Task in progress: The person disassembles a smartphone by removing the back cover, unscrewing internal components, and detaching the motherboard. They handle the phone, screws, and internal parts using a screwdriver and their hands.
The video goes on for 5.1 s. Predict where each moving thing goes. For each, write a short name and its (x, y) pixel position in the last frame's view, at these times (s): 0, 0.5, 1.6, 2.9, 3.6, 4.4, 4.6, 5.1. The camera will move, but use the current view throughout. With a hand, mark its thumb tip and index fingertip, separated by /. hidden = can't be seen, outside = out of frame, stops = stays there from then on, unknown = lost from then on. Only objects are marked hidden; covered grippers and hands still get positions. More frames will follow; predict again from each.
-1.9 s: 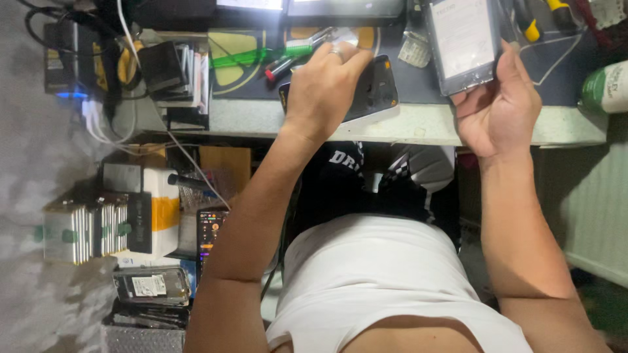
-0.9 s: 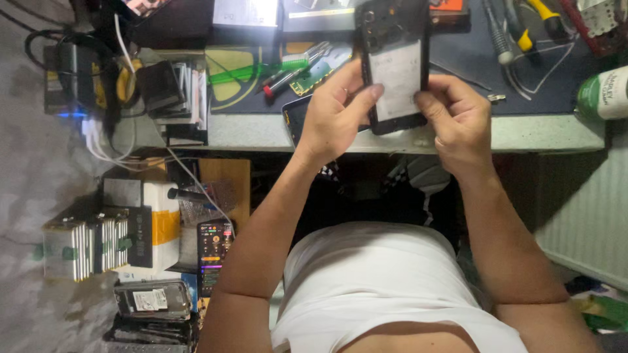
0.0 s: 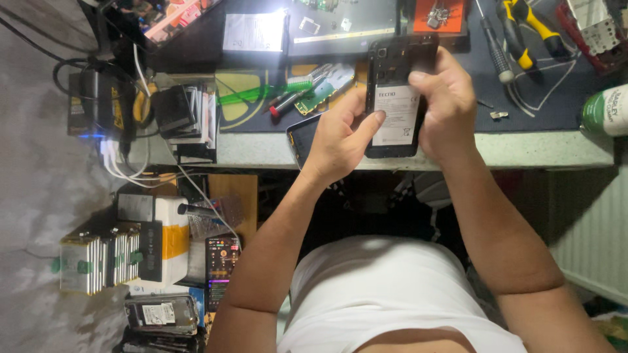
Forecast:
black smartphone body with battery: (398, 96) (395, 95) (397, 94) (354, 97) (363, 88) (388, 100) (395, 98) (413, 91)
left hand: (384, 115)/(390, 95) (382, 114)/(387, 96) (382, 113)/(387, 92) (345, 86)/(362, 74) (356, 92)/(364, 62) (375, 121)/(373, 79) (381, 130)/(384, 96) (350, 163)/(337, 133)
right hand: (418, 78)/(407, 59) (415, 65)/(402, 47) (454, 104)/(459, 88) (467, 112)/(468, 97) (437, 117)/(439, 108) (397, 128)/(379, 94) (416, 117)/(385, 95) (452, 96)/(399, 80)

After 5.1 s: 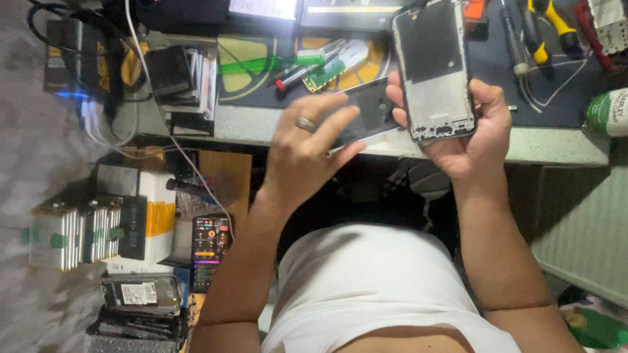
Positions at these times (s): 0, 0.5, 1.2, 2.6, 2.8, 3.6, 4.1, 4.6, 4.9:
black smartphone body with battery: (435, 71) (481, 70) (473, 79) (474, 75) (469, 78) (439, 95) (443, 93) (458, 96) (462, 98)
lavender phone back cover: (361, 114) (353, 114) (357, 104) (364, 105) (363, 106) (392, 114) (410, 114) (423, 117) (426, 115)
left hand: (360, 144)/(351, 110) (326, 155)/(297, 99) (331, 148)/(293, 97) (347, 161)/(317, 108) (359, 166)/(316, 108) (406, 184)/(385, 120) (438, 193)/(403, 107) (444, 199)/(420, 115) (447, 197)/(426, 113)
right hand: (478, 79)/(420, 56) (518, 73)/(471, 62) (512, 79)/(465, 73) (497, 94)/(442, 73) (485, 93)/(433, 80) (451, 107)/(411, 103) (468, 101)/(425, 107) (485, 100)/(427, 93) (486, 104)/(434, 95)

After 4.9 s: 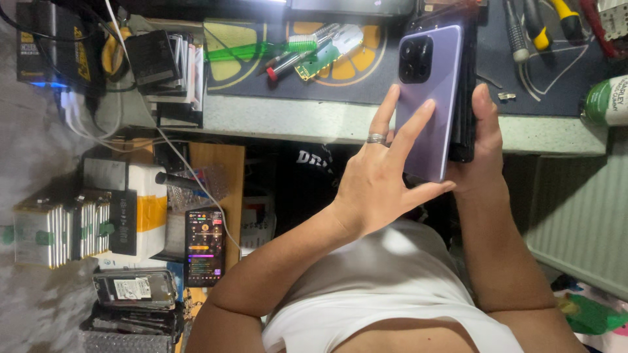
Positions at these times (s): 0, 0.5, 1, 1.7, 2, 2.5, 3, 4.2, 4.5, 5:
black smartphone body with battery: (465, 86) (455, 90) (482, 84) (439, 72) (429, 75) (416, 76) (387, 90) (364, 88) (378, 121) (380, 117)
lavender phone back cover: (428, 104) (447, 104) (446, 92) (408, 103) (383, 114) (403, 108) (428, 100) stops
silver screwdriver with red cap: (293, 61) (293, 61) (293, 61) (293, 61) (293, 61) (293, 61) (293, 61) (293, 61) (293, 61) (284, 76)
left hand: (448, 189)/(429, 102) (440, 183)/(454, 112) (454, 183)/(433, 97) (405, 152)/(390, 74) (350, 125)/(361, 83) (388, 113)/(375, 61) (384, 86)/(391, 57) (392, 145)/(379, 83) (398, 151)/(384, 99) (396, 150)/(386, 89)
right hand: (490, 92)/(436, 83) (494, 95)/(459, 82) (494, 95)/(449, 83) (418, 102)/(457, 57) (401, 113)/(458, 62) (399, 114)/(441, 55) (472, 69)/(461, 77) (387, 72)/(385, 69) (308, 65)/(302, 59) (305, 84)/(297, 65)

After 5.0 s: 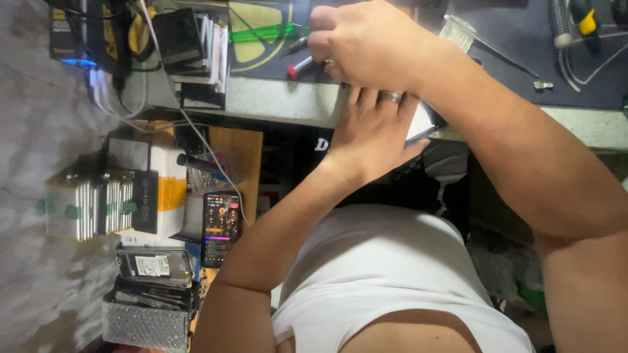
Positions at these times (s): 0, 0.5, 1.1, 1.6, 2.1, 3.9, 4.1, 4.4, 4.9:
black smartphone body with battery: (407, 108) (395, 82) (410, 82) (417, 74) (417, 74) (425, 95) (424, 94) (434, 98) (421, 101)
silver screwdriver with red cap: (309, 64) (391, 54) (509, 41) (498, 67) (502, 74) hidden hidden (542, 55) (513, 46)
left hand: (423, 142)/(415, 78) (422, 138)/(417, 60) (428, 116)/(419, 48) (437, 92)/(450, 71) (445, 109)/(437, 81) (414, 127)/(428, 91) (414, 127)/(429, 90) (426, 132)/(441, 92) (408, 133)/(423, 87)
right hand: (330, 72)/(323, 52) outside (517, 34)/(512, 38) (499, 61)/(496, 65) (505, 70)/(505, 68) unknown

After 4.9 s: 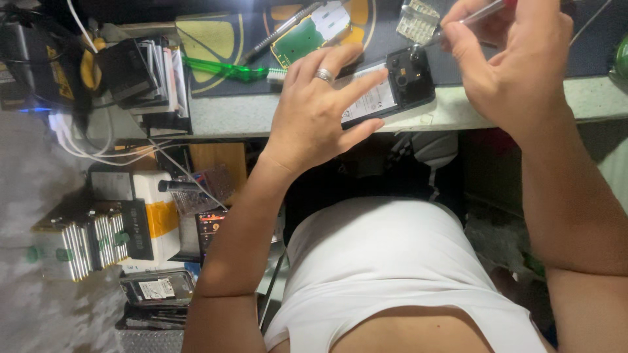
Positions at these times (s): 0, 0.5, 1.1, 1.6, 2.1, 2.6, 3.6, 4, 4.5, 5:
black smartphone body with battery: (378, 90) (377, 91) (377, 90) (371, 83) (370, 80) (368, 78) (380, 80) stops
silver screwdriver with red cap: (469, 20) (472, 15) (450, 16) (433, 17) hidden hidden (462, 22) (466, 22) (447, 23) (407, 29)
left hand: (375, 124)/(380, 75) (372, 124)/(379, 78) (372, 124)/(378, 78) (369, 116)/(371, 79) (367, 112)/(367, 77) (373, 105)/(366, 79) (400, 58)/(392, 52) (383, 55)/(386, 45) (373, 48)/(378, 36) (370, 48)/(375, 37)
right hand: (463, 24)/(477, 15) (464, 23)/(473, 10) (445, 38)/(443, 31) (425, 30)/(437, 20) (427, 26)/(445, 15) (428, 20)/(447, 4) (453, 40)/(457, 33) (462, 28)/(464, 17) (429, 33)/(441, 16) (405, 32)/(411, 25)

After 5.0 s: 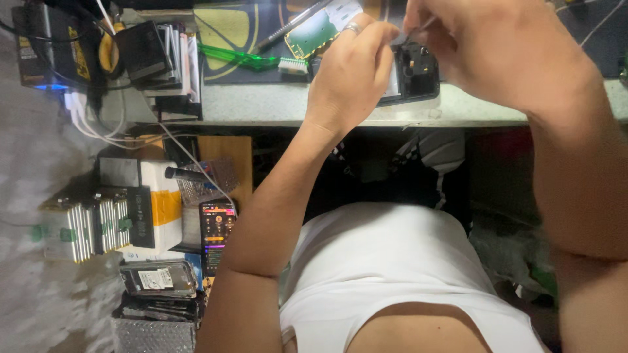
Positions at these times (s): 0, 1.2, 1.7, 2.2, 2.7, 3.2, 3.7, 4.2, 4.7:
silver screwdriver with red cap: (424, 25) (436, 24) (426, 25) (429, 19) (433, 13) (430, 19) (436, 19) (476, 22) (477, 34)
left hand: (386, 45)/(390, 34) (378, 42)/(385, 10) (379, 45)/(386, 16) (385, 41)/(388, 14) (387, 41)/(398, 20) (381, 46)/(392, 14) (392, 45)/(392, 24) (400, 50)/(391, 49) (399, 43)/(390, 48)
right hand: (422, 28)/(428, 22) (427, 32)/(435, 27) (421, 28)/(430, 19) (434, 25)/(442, 18) (429, 17)/(449, 8) (428, 26)/(437, 19) (431, 30)/(432, 21) (463, 34)/(467, 29) (459, 42)/(473, 26)

